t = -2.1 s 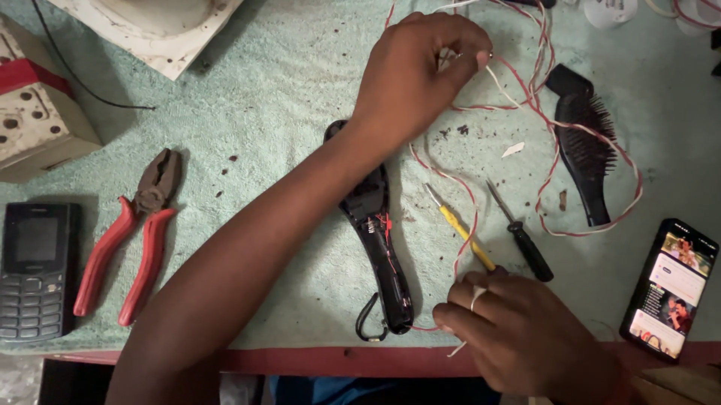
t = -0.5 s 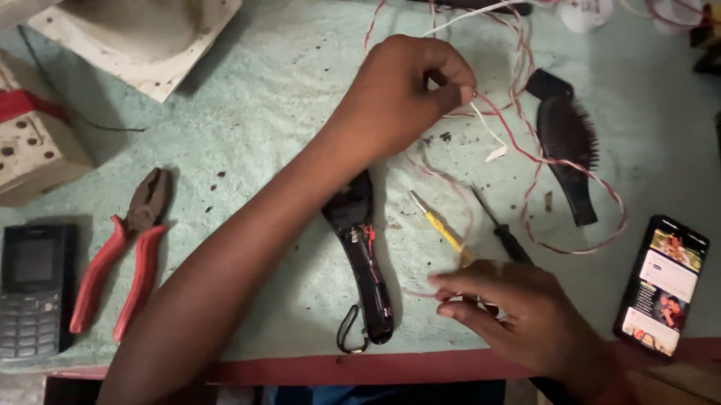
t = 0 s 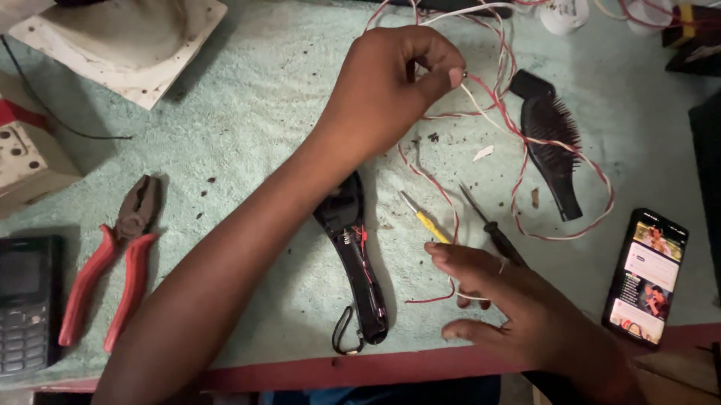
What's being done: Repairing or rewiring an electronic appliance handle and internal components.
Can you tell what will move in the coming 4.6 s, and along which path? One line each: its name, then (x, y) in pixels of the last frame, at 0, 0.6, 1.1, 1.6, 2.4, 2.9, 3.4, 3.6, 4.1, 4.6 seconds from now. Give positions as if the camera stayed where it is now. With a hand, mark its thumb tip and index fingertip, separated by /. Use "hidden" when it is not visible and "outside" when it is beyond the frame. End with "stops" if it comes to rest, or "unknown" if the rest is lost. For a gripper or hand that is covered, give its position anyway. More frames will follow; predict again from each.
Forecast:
red and white twisted wire: (509, 128) (515, 132) (529, 129) (531, 76) (524, 86) (523, 85) (524, 82) (526, 83) (527, 79) (521, 81)
white charging cable: (462, 11) (467, 10) (486, 1) (493, 2) (486, 3) (499, 13) (504, 12) (500, 16) stops
left hand: (456, 74)/(453, 73) (461, 75)/(463, 72) (463, 72)/(460, 70) (483, 85)/(484, 74) (475, 85)/(484, 70) (480, 89)/(490, 57) (484, 85)/(498, 72) (471, 94)/(493, 78) (477, 93)/(499, 44) (474, 91)/(484, 82)
right hand: (453, 332)/(437, 261) (623, 232)/(597, 184) (677, 243)/(694, 215) (521, 125)/(535, 87) (497, 107)/(500, 90) (503, 106)/(511, 90) (491, 111)/(504, 92) (488, 119)/(496, 94) (488, 118)/(508, 89) (485, 122)/(518, 91)

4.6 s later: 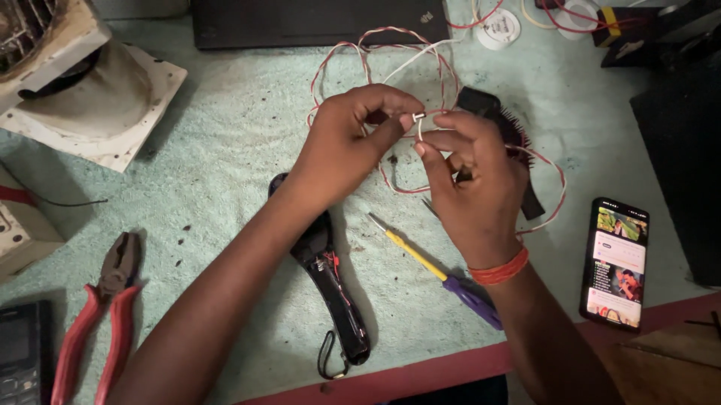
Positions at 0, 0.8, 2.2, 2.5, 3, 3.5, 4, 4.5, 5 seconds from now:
red and white twisted wire: (444, 108) (457, 100) (472, 117) (471, 102) (455, 105) (443, 113) (439, 128) (427, 150) (431, 147)
white charging cable: (412, 58) (431, 64) (449, 63) (444, 63) (436, 57) (418, 75) (416, 82) (384, 107) (383, 122)
left hand: (407, 122)/(415, 112) (412, 130)/(414, 120) (399, 111)/(397, 101) (394, 97)/(390, 86) (395, 94)/(391, 84) (391, 101)/(386, 95) (373, 104)/(369, 97) (344, 182)/(351, 172) (328, 236)/(339, 223)
right hand: (421, 147)/(441, 118) (424, 147)/(443, 111) (513, 175)/(519, 167) (507, 172)/(505, 155) (477, 248)/(474, 216) (457, 157)/(468, 139) (387, 283)/(361, 279) (371, 305)/(343, 289) (365, 313)/(338, 291)

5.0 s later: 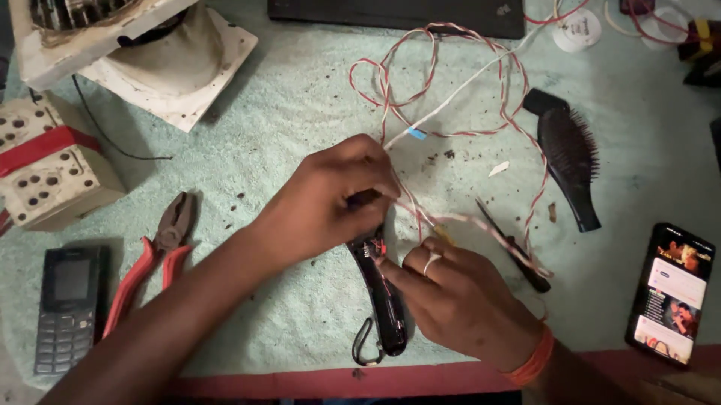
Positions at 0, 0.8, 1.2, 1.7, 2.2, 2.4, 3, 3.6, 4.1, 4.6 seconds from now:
red and white twisted wire: (504, 126) (520, 116) (524, 114) (522, 116) (522, 116) (518, 115) (515, 118) (525, 112) (516, 109) (515, 110)
white charging cable: (456, 93) (471, 95) (477, 95) (478, 96) (478, 97) (464, 94) (470, 108) (488, 107) (478, 108) (471, 111)
left hand: (380, 209)/(394, 196) (399, 213)/(413, 205) (396, 201)/(417, 159) (400, 200)/(411, 150) (395, 197)/(410, 147) (382, 186)/(398, 153) (381, 211)/(390, 199) (371, 209)/(390, 191) (362, 218)/(391, 207) (363, 216)/(388, 206)
right hand: (407, 291)/(383, 265) (433, 211)/(429, 192) (421, 208)/(423, 196) (415, 209)/(416, 194) (411, 207)/(415, 194) (441, 229)/(435, 215) (409, 287)/(386, 263) (409, 295)/(389, 269) (408, 308)/(388, 278) (395, 290)/(382, 263)

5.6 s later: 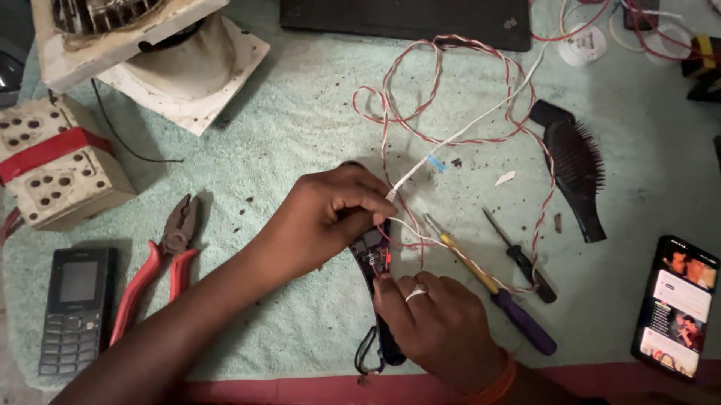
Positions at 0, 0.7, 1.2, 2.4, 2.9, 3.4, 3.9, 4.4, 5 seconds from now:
red and white twisted wire: (518, 127) (505, 130) (496, 133) (509, 132) (495, 138) stops
white charging cable: (473, 124) (461, 127) (454, 129) (453, 133) stops
right hand: (379, 293)/(386, 279) (382, 290)/(385, 277) (381, 288)/(386, 285) (470, 332)/(470, 288) (448, 349)/(432, 336) (442, 381)/(423, 341) (437, 396)/(421, 346) (443, 376)/(415, 355) (413, 377)/(403, 353)

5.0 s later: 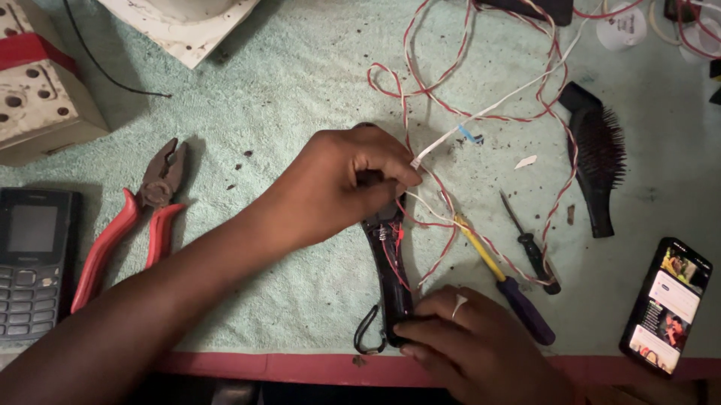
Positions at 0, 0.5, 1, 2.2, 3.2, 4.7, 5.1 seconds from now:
white charging cable: (500, 102) (498, 101) (493, 104) (503, 88) (502, 102) (499, 104) (496, 104)
open black appliance handle with strap: (386, 236) (386, 234) (387, 236) (435, 222) (398, 243) (396, 243) (392, 247)
left hand: (394, 194)/(412, 183) (398, 184)/(412, 176) (396, 190)/(413, 181) (415, 174)/(444, 159) (389, 201)/(413, 191) (394, 193)/(421, 192) (396, 191)/(420, 190)
right hand: (408, 356)/(401, 330) (416, 344)/(404, 332) (415, 354)/(406, 330) (517, 333)/(493, 314) (423, 360)/(427, 340) (419, 362)/(422, 336) (446, 357)/(439, 350)

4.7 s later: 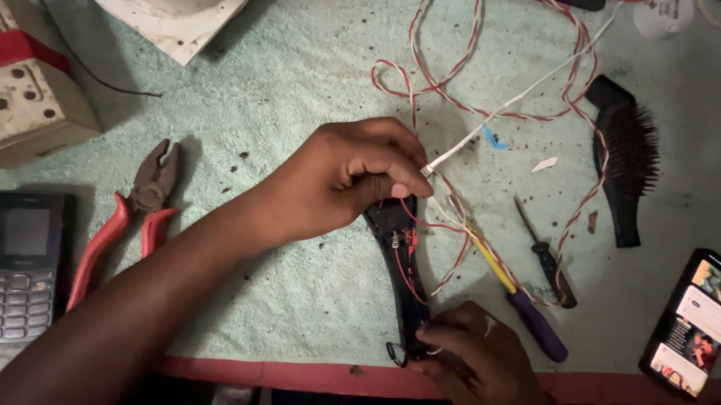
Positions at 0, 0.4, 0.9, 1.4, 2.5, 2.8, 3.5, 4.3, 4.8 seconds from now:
red and white twisted wire: (569, 106) (570, 105) (572, 108) (570, 99) (566, 104) (566, 106) (556, 106) (549, 106) (549, 107)
white charging cable: (518, 97) (515, 97) (513, 101) (508, 98) (509, 97) (517, 97) (503, 100) (494, 100) (495, 100)
right hand: (421, 365)/(425, 339) (449, 362)/(442, 354) (443, 374)/(428, 349) (425, 383)/(420, 353) (467, 369)/(450, 332) (434, 320)/(413, 306) (440, 381)/(418, 361) (463, 391)/(444, 359) (470, 396)/(437, 356)

